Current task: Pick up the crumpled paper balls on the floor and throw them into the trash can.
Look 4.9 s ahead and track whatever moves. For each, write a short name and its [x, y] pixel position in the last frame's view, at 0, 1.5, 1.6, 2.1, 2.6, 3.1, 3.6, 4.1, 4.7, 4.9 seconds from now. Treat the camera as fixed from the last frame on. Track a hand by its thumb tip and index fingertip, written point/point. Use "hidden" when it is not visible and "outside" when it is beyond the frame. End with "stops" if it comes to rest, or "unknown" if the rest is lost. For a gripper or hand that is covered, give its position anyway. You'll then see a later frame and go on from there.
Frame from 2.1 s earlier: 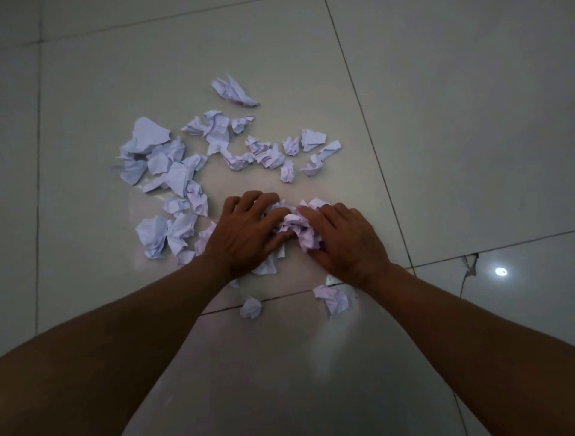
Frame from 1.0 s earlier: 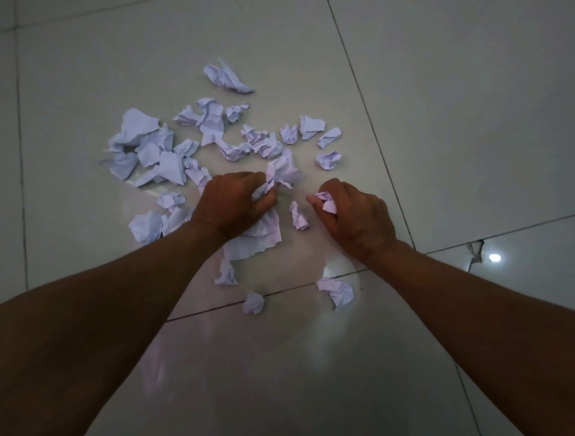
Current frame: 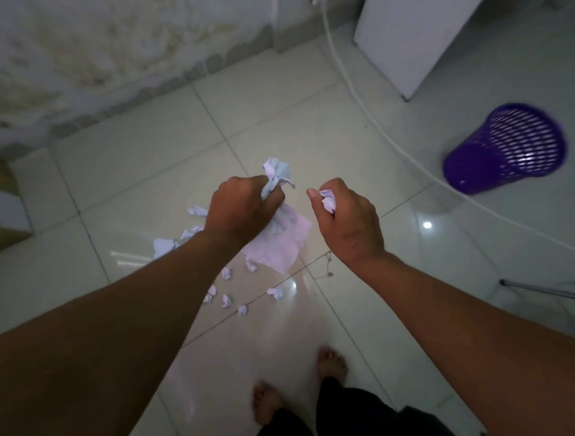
bunch of crumpled paper with a flat sheet: [274, 216] outside outside [506, 146] [486, 156] stops
bunch of crumpled paper balls: [329, 201] outside outside [542, 157] [508, 165] [493, 171] [493, 171] [493, 171] hidden hidden
left hand: [276, 187]/[264, 202] outside outside [573, 95]/[552, 107] [554, 120]/[521, 130] [559, 115]/[539, 113] outside outside unknown
right hand: [312, 192]/[324, 198] outside outside outside [558, 121]/[552, 129] outside/[566, 123] outside outside unknown

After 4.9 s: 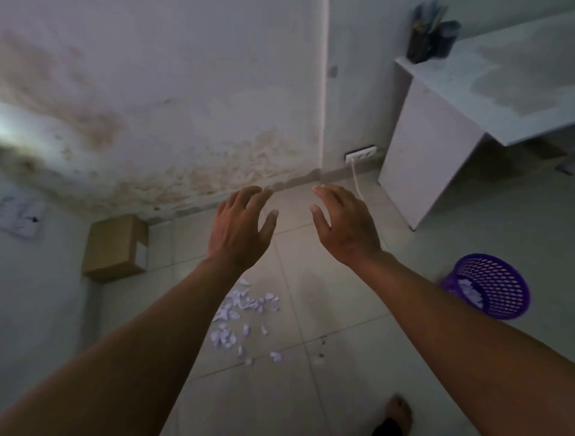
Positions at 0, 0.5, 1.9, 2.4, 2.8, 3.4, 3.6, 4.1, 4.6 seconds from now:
bunch of crumpled paper balls: [244, 300] [244, 300] [244, 303] [240, 307] [246, 313] [248, 317] [247, 317] [248, 315] [250, 307]
left hand: [274, 214]/[266, 193] [187, 265]/[183, 250] [224, 308]/[222, 300] [225, 314]/[221, 303] [234, 329]/[227, 311] [235, 330]/[229, 311] [232, 327]/[228, 312] [232, 319]/[227, 313] [232, 311]/[226, 310]
right hand: [317, 207]/[318, 192] [219, 256]/[223, 242] [231, 307]/[233, 299] [229, 308]/[226, 300] [234, 326]/[232, 307] [236, 331]/[235, 313] [234, 327]/[234, 314] [236, 319]/[239, 313] [238, 311]/[240, 307]

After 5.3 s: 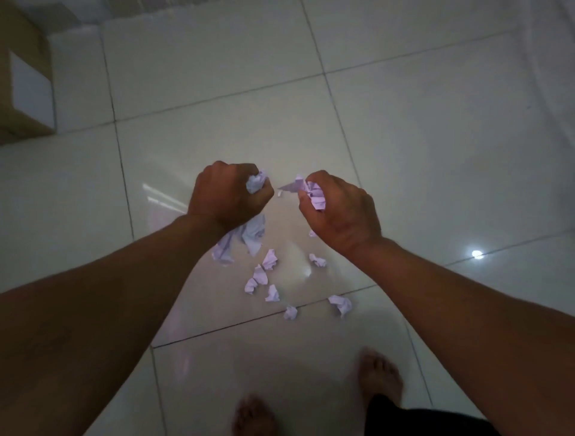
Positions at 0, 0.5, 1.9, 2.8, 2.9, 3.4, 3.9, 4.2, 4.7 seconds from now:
bunch of crumpled paper scraps: [250, 202] outside hidden outside outside outside outside stops
bunch of crumpled paper balls: [313, 193] hidden hidden outside outside outside outside stops

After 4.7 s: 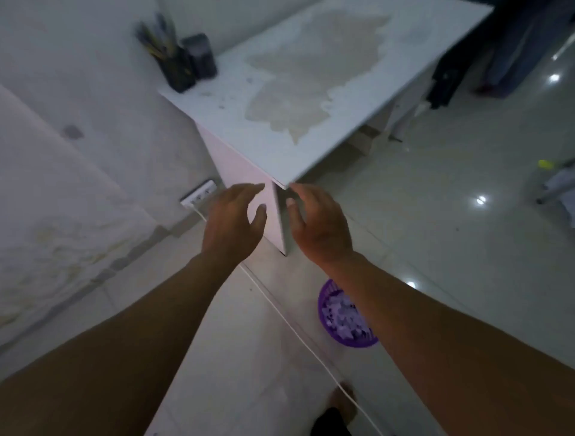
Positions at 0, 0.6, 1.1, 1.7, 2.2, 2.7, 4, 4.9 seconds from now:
small bunch of crumpled paper balls: hidden [141, 428] [141, 428] [141, 428] [141, 428] [141, 428] outside outside
left hand: [264, 207]/[261, 188] outside outside outside outside outside outside outside
right hand: [295, 201]/[295, 189] outside outside outside outside outside/[128, 432] outside outside

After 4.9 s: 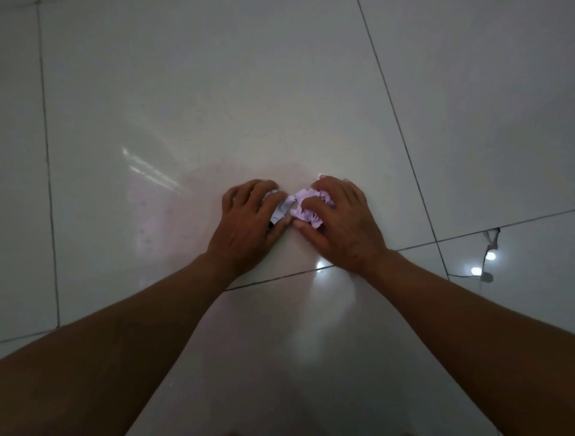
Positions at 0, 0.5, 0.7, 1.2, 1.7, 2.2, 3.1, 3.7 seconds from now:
small bunch of crumpled paper scraps: [278, 207] [277, 210] [274, 207] [245, 186] [272, 195] hidden hidden hidden
small bunch of crumpled paper balls: [312, 205] [313, 209] [312, 218] [320, 210] [331, 203] hidden hidden hidden
left hand: [286, 215]/[279, 197] [283, 208]/[274, 204] [286, 204]/[270, 206] [260, 177]/[254, 185] [284, 188]/[256, 208] unknown
right hand: [300, 219]/[308, 200] [295, 208]/[299, 199] [300, 205]/[311, 211] [298, 201]/[315, 207] [320, 198]/[321, 196] unknown

